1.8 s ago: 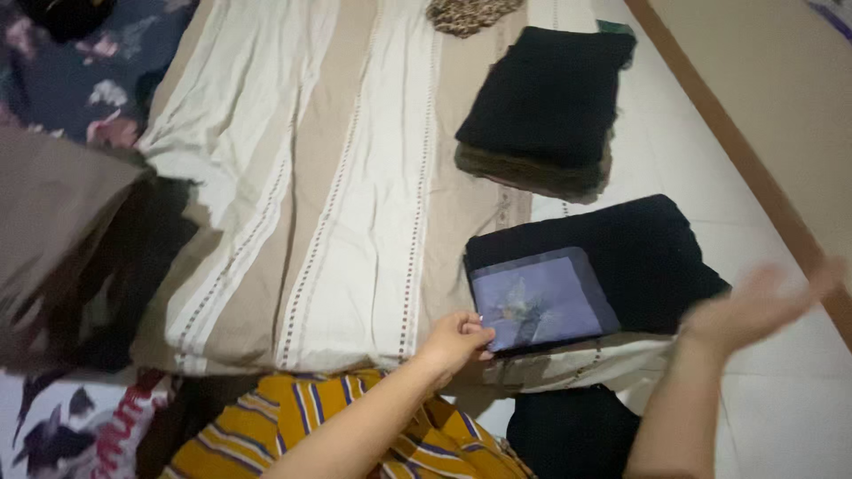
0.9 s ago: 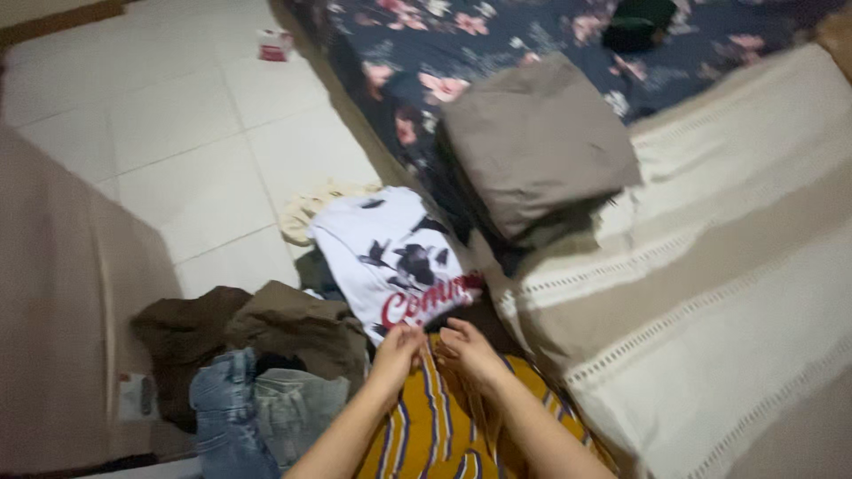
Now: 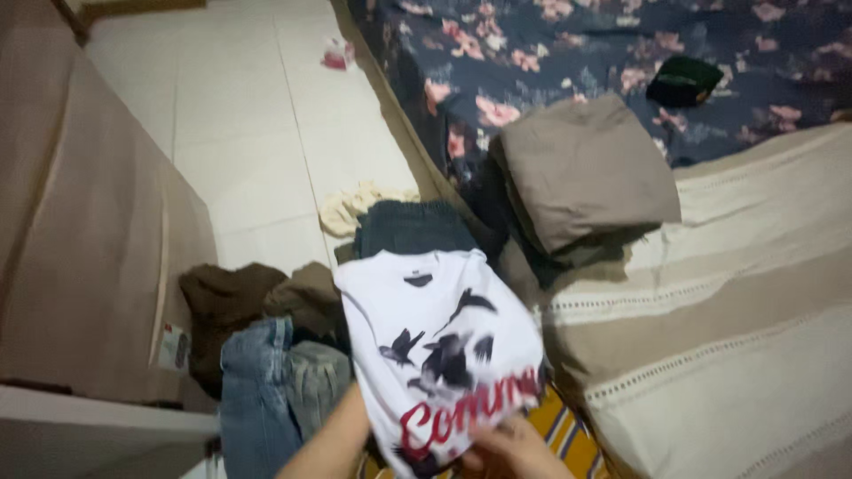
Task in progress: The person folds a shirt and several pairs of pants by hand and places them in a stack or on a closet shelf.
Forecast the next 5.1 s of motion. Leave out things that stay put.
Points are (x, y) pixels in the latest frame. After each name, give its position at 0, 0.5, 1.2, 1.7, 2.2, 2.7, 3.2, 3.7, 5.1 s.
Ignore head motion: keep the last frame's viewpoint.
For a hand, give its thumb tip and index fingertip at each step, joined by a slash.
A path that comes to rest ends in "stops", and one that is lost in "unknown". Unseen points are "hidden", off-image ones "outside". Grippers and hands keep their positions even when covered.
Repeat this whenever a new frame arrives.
white printed T-shirt: (437, 353) (444, 379) (596, 336) (689, 333) (658, 343) (663, 316) (596, 325) outside (732, 459)
left hand: (409, 327)/(432, 327) (428, 325)/(438, 319) (560, 239)/(563, 223) (712, 233)/(683, 193) (705, 346)/(769, 225) (815, 289)/outside (641, 78)/(636, 77) (754, 118)/(755, 114) (556, 321)/(549, 344)
right hand: (473, 410)/(467, 410) (503, 392)/(509, 374) (813, 372)/(819, 348) outside outside (651, 387)/(665, 338) outside outside outside

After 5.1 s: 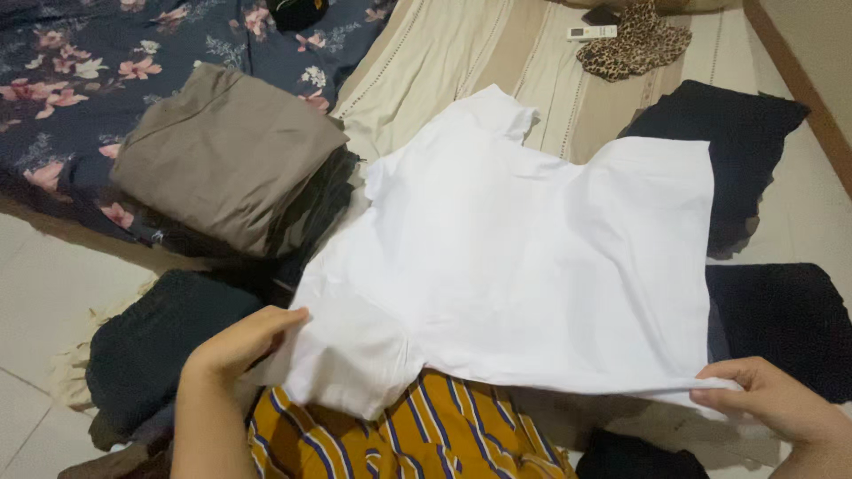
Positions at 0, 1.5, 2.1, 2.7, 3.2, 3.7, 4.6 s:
white printed T-shirt: (513, 266) (537, 235) (522, 282) (523, 270) (521, 273) (515, 275) (496, 245)
left hand: (305, 309)/(322, 328) (326, 236)/(325, 240) (361, 255)/(345, 247) (361, 266)/(337, 241) (322, 311)/(323, 312) (303, 291)/(309, 291) (375, 261)/(385, 280)
right hand: (692, 390)/(698, 394) (766, 296)/(761, 297) (738, 312)/(756, 324) (711, 337)/(764, 317) (737, 353)/(755, 361) (755, 379)/(772, 392) (447, 239)/(447, 239)

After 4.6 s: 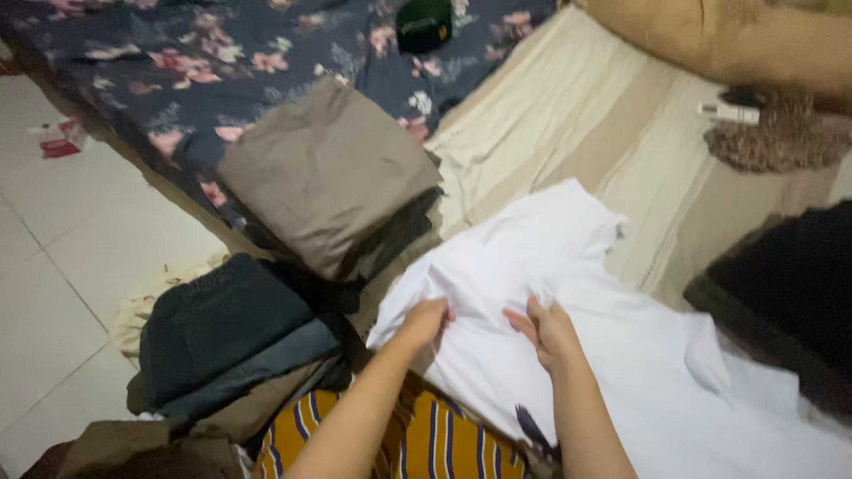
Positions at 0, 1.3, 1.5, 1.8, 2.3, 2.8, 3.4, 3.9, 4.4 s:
white printed T-shirt: (579, 326) (603, 354) (601, 352) (604, 351) (646, 403) (624, 417) (614, 422) (619, 425) (575, 397)
left hand: (445, 301)/(449, 322) (511, 264)/(494, 228) (509, 253)/(489, 230) (497, 222)/(490, 230) (429, 246)/(435, 251) (408, 311)/(412, 307) (477, 346)/(470, 301) (432, 366)/(458, 335) (396, 372)/(413, 345)
right hand: (530, 305)/(528, 303) (739, 388)/(750, 350) (735, 378)/(746, 353) (798, 378)/(801, 372) outside outside outside (646, 457)/(663, 424) (556, 436)/(555, 418)

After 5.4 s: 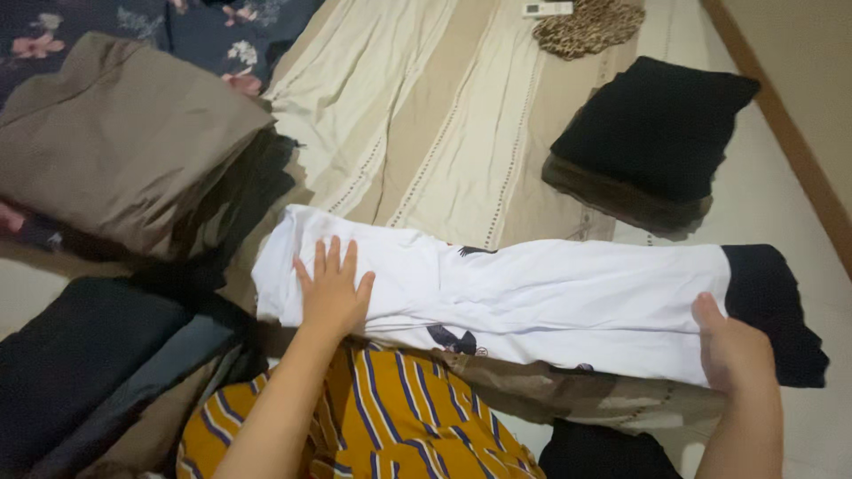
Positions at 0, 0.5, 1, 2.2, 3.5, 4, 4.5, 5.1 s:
white printed T-shirt: (499, 295) (403, 276) (353, 271) (345, 277) (696, 290) (694, 316) hidden hidden
left hand: (371, 278)/(350, 242) (315, 230)/(344, 236) (298, 262)/(286, 249) (343, 287)/(317, 263) (551, 276)/(546, 249) (596, 305)/(580, 267) (234, 325)/(229, 320) (87, 359)/(124, 367)
right hand: (696, 303)/(721, 324) (456, 231)/(478, 186) (401, 283)/(399, 250) (407, 269)/(419, 251) (689, 321)/(712, 309) (641, 281)/(667, 263) (481, 250)/(503, 216) (300, 407)/(290, 385)

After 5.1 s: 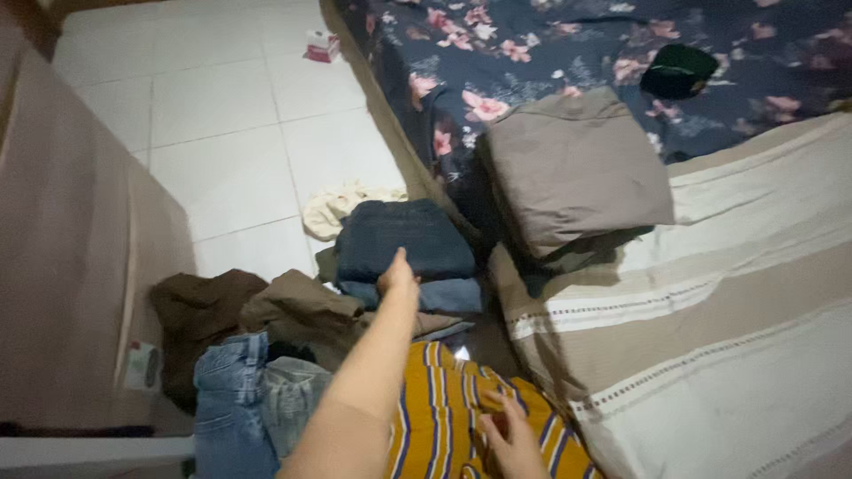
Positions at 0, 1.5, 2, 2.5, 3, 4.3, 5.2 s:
dark faded jeans: (399, 239) (679, 382) (687, 380) stops
folded blue jeans: (433, 295) (433, 295) (409, 274) (398, 279) (372, 436) (417, 410) (417, 410)
olive green shorts: (326, 262) (326, 262) (334, 277) (326, 240) (483, 409) (523, 466) (696, 414)
left hand: (402, 247)/(403, 267) (606, 424)/(645, 392) (401, 283)/(395, 296) (403, 267)/(372, 262) outside/(448, 449) (541, 436)/(540, 399) (578, 418)/(575, 406)
right hand: (484, 416)/(489, 392) (706, 444)/(674, 399) (619, 430)/(611, 413) (541, 419)/(525, 401) (549, 386)/(514, 370) (583, 427)/(576, 396) outside

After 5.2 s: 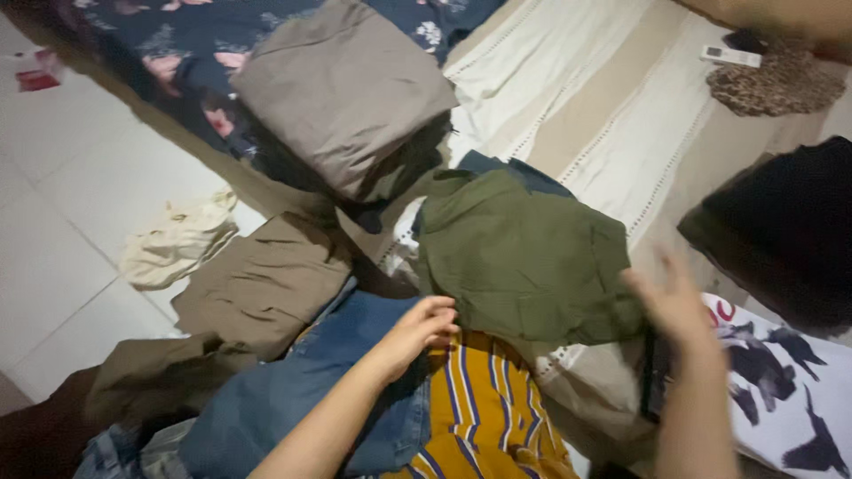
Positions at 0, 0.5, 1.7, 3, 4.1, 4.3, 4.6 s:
olive green shorts: (530, 259) (541, 260) (558, 257) (589, 269) (364, 100) (358, 97) (348, 91)
left hand: (448, 314)/(449, 304) (492, 270)/(494, 261) (496, 272)/(498, 267) (501, 247)/(540, 264) (295, 78)/(301, 85) (288, 62)/(235, 45) (377, 119)/(346, 80)
right hand: (627, 276)/(660, 247) (571, 276)/(575, 275) (498, 300)/(519, 267) (593, 309)/(587, 295) (385, 134)/(415, 115) (390, 144)/(413, 132) (440, 221)/(455, 174)

